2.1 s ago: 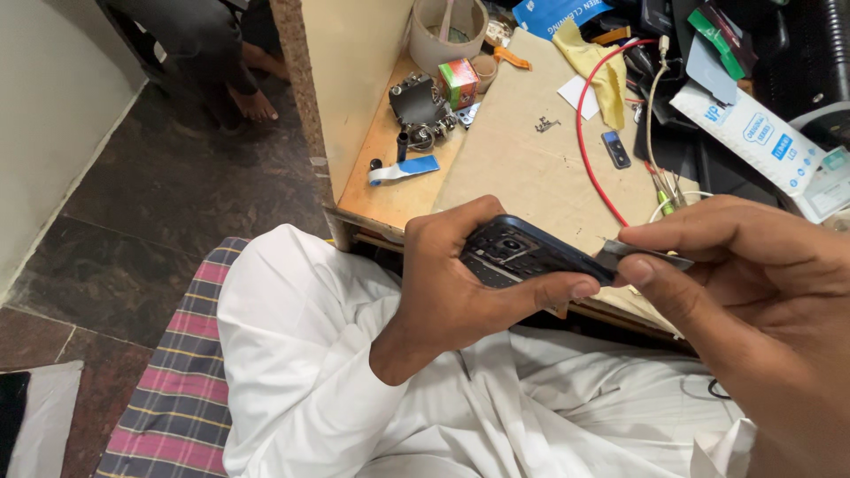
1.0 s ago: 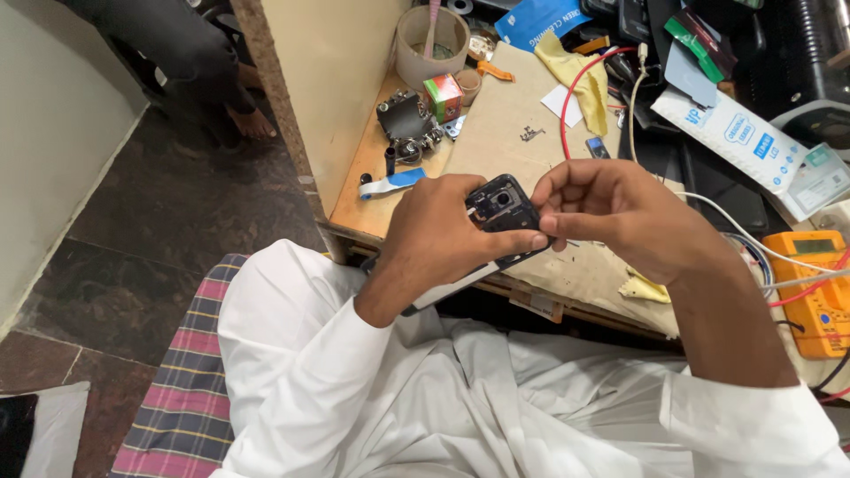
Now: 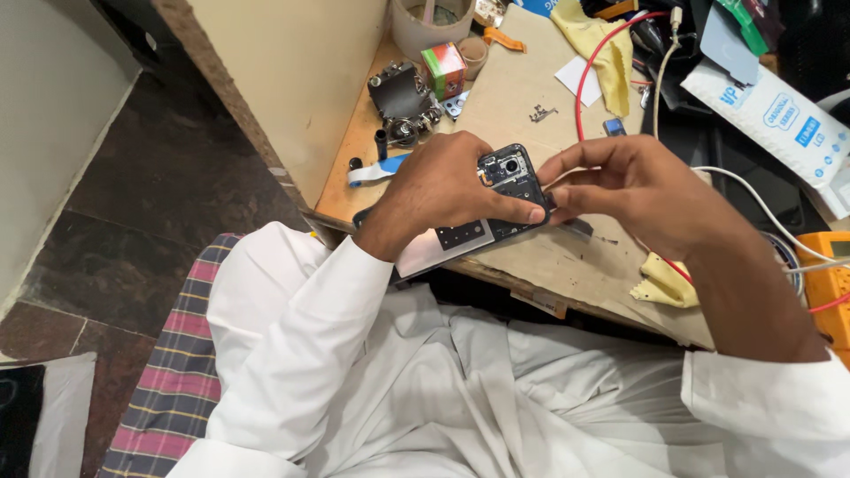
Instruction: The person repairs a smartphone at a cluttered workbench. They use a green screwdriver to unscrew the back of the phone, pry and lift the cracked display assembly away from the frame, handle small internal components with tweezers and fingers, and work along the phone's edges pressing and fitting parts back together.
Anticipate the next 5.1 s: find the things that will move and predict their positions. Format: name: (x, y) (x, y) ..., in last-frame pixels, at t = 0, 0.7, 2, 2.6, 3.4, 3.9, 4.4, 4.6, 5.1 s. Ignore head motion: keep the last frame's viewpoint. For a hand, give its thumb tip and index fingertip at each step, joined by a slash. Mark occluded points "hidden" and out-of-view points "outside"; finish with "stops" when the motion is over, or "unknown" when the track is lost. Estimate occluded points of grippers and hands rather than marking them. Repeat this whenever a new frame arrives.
black smartphone with exposed back: (475, 216) (468, 217) (433, 262) (424, 280) (424, 314) (443, 333) (442, 395) (444, 462) (444, 471)
thin metal pry blade: (579, 226) (579, 226) (579, 226) (579, 226) (579, 226) (578, 217) (532, 392) (510, 477) outside
SIM card tray: (550, 186) (553, 188) (543, 97) (543, 97) (543, 97) (543, 97) hidden hidden hidden
small red and white SIM card: hidden hidden (554, 187) hidden hidden (542, 117) (542, 117) hidden hidden
left hand: (535, 224)/(482, 195) (535, 219)/(479, 192) (496, 247)/(479, 232) (483, 260)/(474, 247) (452, 259)/(461, 265) (431, 271)/(460, 279) (422, 357)/(446, 348) (438, 432)/(454, 418) (428, 410)/(462, 417)
right hand: (561, 199)/(543, 186) (563, 179)/(540, 177) (560, 206)/(549, 180) (564, 179)/(556, 164) (570, 130)/(564, 114) (578, 231)/(585, 217) (559, 377)/(567, 368) outside/(526, 447) (457, 474)/(466, 444)

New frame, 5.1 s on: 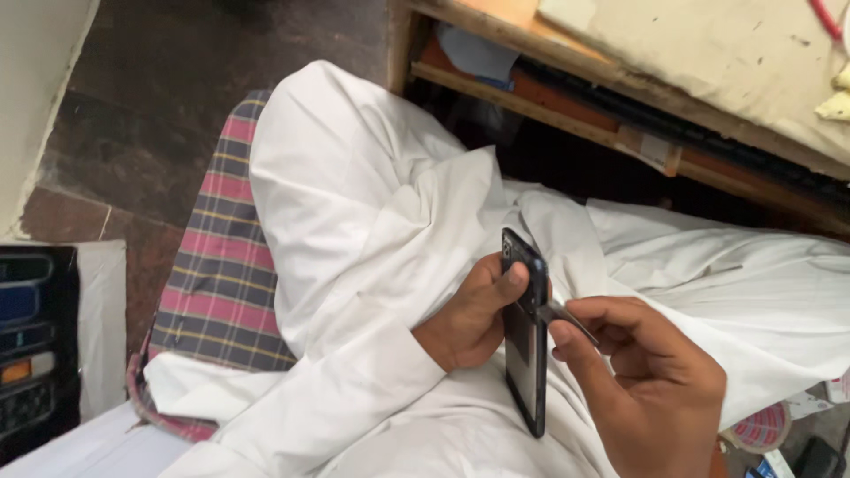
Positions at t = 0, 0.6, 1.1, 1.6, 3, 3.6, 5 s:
black smartphone with exposed back: (525, 332) (526, 336) (531, 339) (541, 339) (530, 334) (528, 335) (522, 327)
thin metal pry blade: (568, 320) (569, 285) (581, 295) (584, 310) (563, 337) (562, 352) (549, 386)
left hand: (514, 266)/(540, 283) (518, 276)/(544, 284) (531, 284)/(557, 287) (555, 287)/(585, 267) (537, 278)/(556, 259) (531, 272)/(550, 257) (525, 268)/(545, 252)
right hand: (553, 327)/(565, 296) (563, 311)/(578, 291) (572, 320)/(577, 307) (574, 328)/(575, 321) (550, 355)/(553, 356) (541, 366)/(545, 374) (532, 397)/(531, 405)

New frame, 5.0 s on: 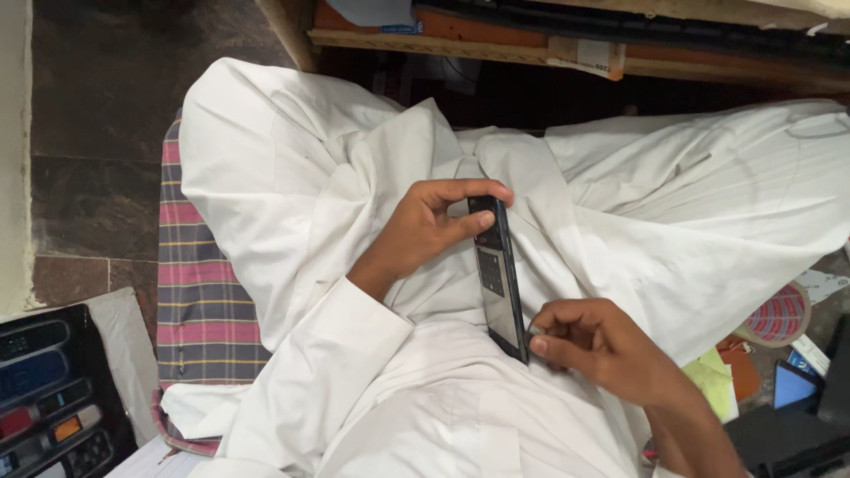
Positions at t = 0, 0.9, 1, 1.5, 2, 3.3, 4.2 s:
black smartphone with exposed back: (499, 280) outside outside outside outside outside outside
thin metal pry blade: (533, 333) outside outside outside outside outside outside
left hand: (489, 220)/(506, 197) outside outside outside outside outside outside
right hand: (528, 345)/(529, 354) outside outside outside outside outside outside

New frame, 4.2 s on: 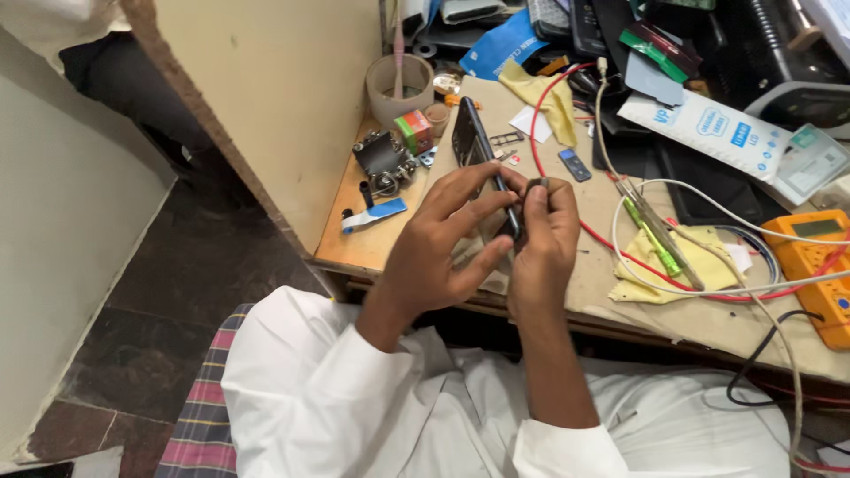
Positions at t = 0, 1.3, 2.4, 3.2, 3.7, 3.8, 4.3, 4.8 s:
black smartphone with exposed back: (486, 169) (489, 176) (498, 173) (499, 171) (492, 177) (486, 176) (509, 172) (519, 173)
thin metal pry blade: (537, 185) (542, 249) (571, 220) (560, 218) (544, 228) (537, 232) (561, 219) (574, 227)
left hand: (507, 245)/(509, 194) (504, 240)/(514, 200) (521, 244)/(543, 188) (521, 244)/(541, 190) (511, 245)/(522, 201) (507, 241)/(512, 204) (523, 245)/(530, 198) (548, 232)/(559, 193)
right hand: (540, 187)/(524, 191) (542, 247)/(544, 246) (574, 216)/(565, 240) (544, 219)/(527, 233) (542, 228)/(536, 241) (548, 245)/(556, 259) (551, 221)/(548, 243) (592, 230)/(598, 225)

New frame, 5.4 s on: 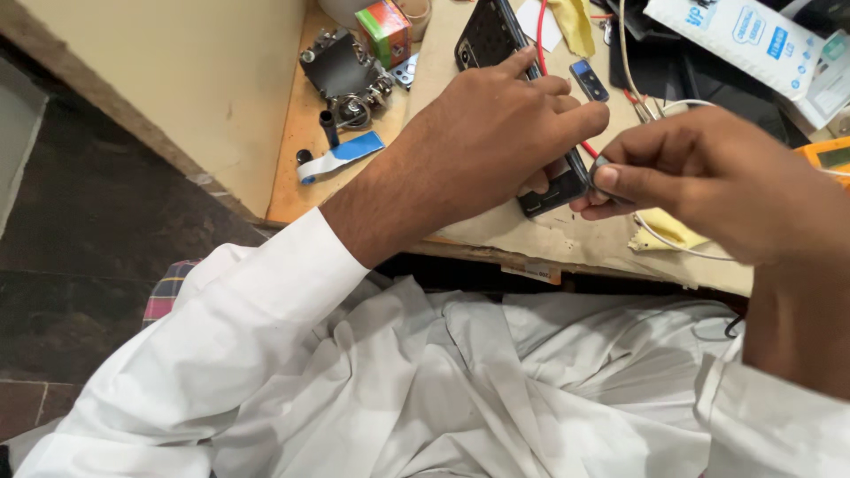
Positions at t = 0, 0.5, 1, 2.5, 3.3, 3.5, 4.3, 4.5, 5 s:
black smartphone with exposed back: (521, 100) (519, 109) (514, 110) (570, 104) (575, 88) (590, 91) (623, 30) (624, 30) (589, 119)
thin metal pry blade: (598, 170) (597, 170) (579, 184) (616, 24) (585, 9) (602, 15) outside outside (624, 59)
left hand: (545, 160)/(568, 128) (544, 169)/(565, 129) (529, 168)/(558, 124) (584, 100)/(505, 81) (644, 133)/outside (648, 133)/outside (662, 94)/outside (668, 104)/outside (635, 190)/(602, 19)
right hand: (603, 177)/(588, 192) (592, 185)/(585, 182) (574, 202)/(569, 192) (627, 40)/(639, 44) (582, 20)/(601, 59) (611, 22)/(617, 65) outside/(613, 7) outside/(621, 10) (638, 77)/(628, 111)

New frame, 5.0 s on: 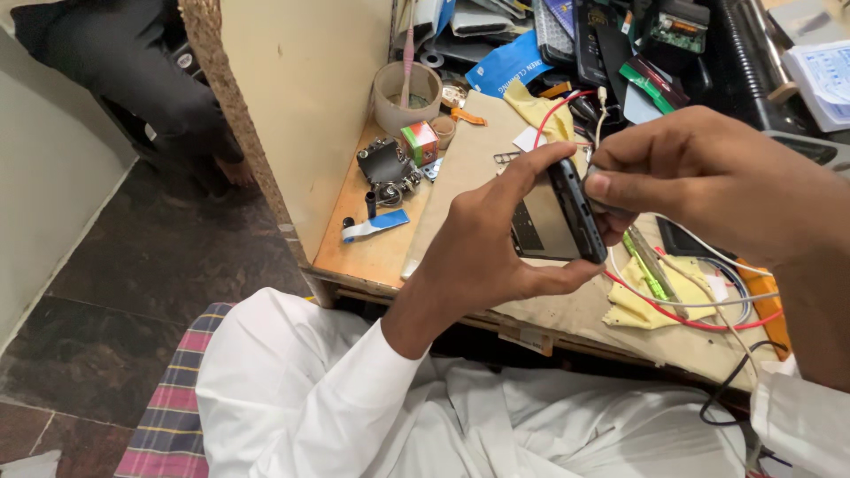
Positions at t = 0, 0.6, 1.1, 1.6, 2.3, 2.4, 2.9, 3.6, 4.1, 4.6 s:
black smartphone with exposed back: (558, 215) (590, 206) (597, 200) (599, 193) (547, 184) (538, 183) (540, 177) (531, 183) (520, 187) (519, 184)
thin metal pry blade: (591, 177) (631, 177) (638, 190) (648, 215) (618, 146) (610, 132) (600, 129) (587, 151) (578, 159) (579, 158)
left hand: (594, 270)/(564, 152) (617, 263)/(600, 137) (622, 262)/(612, 136) (622, 253)/(609, 124) (571, 179)/(572, 129) (564, 167)/(562, 123) (545, 155)/(554, 104) (561, 189)/(554, 113) (556, 202)/(539, 118) (550, 197)/(533, 125)
right hand: (601, 189)/(597, 213) (626, 189)/(625, 222) (638, 203)/(652, 231) (653, 218)/(640, 252) (615, 149)/(604, 162) (610, 147)/(604, 162) (601, 137)/(586, 141) (588, 144)/(597, 149) (567, 173)/(562, 173) (574, 174)/(576, 175)

